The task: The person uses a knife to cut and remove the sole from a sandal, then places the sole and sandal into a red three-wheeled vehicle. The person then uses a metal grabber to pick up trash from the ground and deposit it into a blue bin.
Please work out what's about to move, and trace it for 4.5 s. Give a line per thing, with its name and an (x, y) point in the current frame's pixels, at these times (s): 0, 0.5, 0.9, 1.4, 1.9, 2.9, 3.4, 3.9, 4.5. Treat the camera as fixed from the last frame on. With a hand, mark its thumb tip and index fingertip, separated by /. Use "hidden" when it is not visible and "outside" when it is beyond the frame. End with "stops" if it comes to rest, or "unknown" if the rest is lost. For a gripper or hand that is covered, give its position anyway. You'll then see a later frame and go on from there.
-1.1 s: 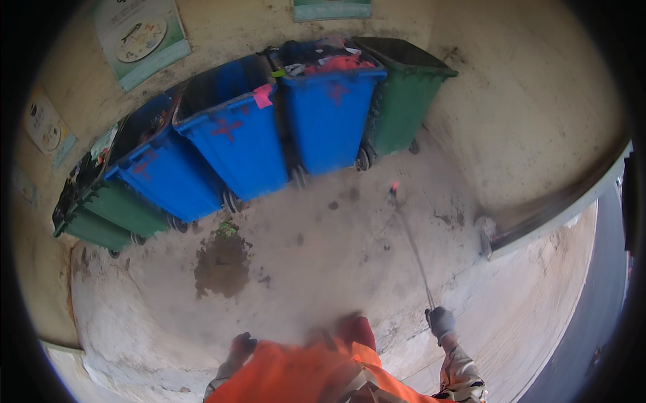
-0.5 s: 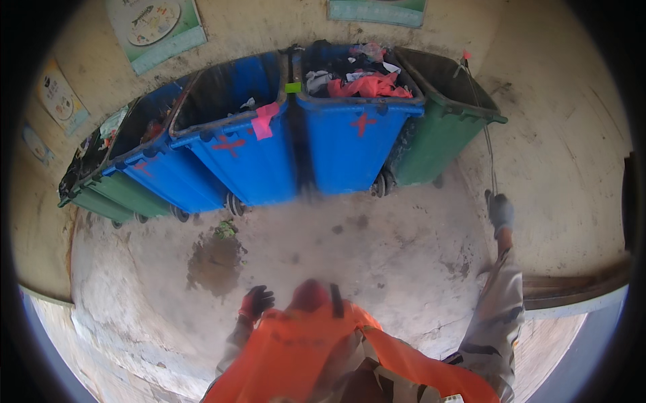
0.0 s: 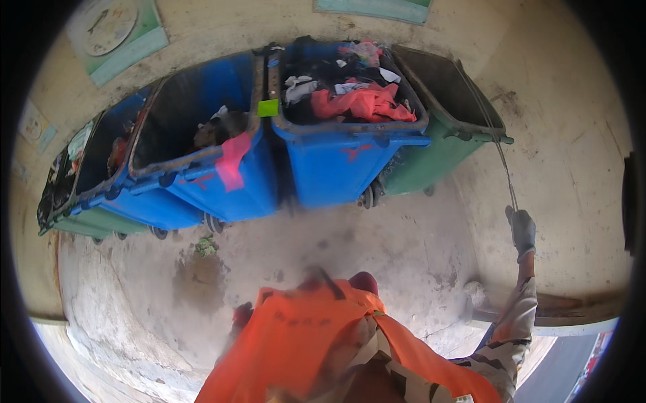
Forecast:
long metal tongs: (494, 136) (450, 98) (445, 91) (450, 95) (400, 86) (321, 107) (409, 87) (429, 90) (418, 92)
clear plastic cup: (358, 52) (358, 52) (370, 53) (379, 39) (295, 37) (186, 156) (177, 166) (205, 109) (237, 121)
left hand: (248, 302)/(257, 305) (280, 164)/(275, 154) (264, 123)/(268, 107) (252, 102)/(249, 98) (292, 59)/(296, 56) (183, 143)/(171, 134) (182, 144)/(173, 134) (210, 106)/(217, 101) (220, 120)/(229, 107)
right hand: (511, 209)/(514, 222) (486, 147)/(493, 156) (484, 135)/(486, 139) (490, 157)/(495, 162) (471, 162)/(470, 165) (425, 162)/(430, 168) (440, 159)/(444, 168) (425, 140)/(438, 157) (419, 137)/(425, 137)

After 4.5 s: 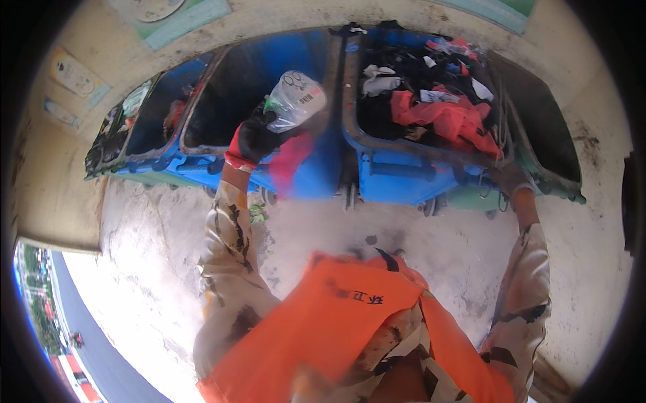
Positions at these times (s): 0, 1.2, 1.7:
long metal tongs: (502, 126) (489, 119) (489, 119)
clear plastic cup: (294, 101) (296, 120) (284, 110)
left hand: (265, 118)/(278, 101) (286, 148)/(273, 119) (273, 134)/(257, 113)
right hand: (489, 172)/(494, 172) (305, 142)/(309, 131) (305, 115)/(310, 114)

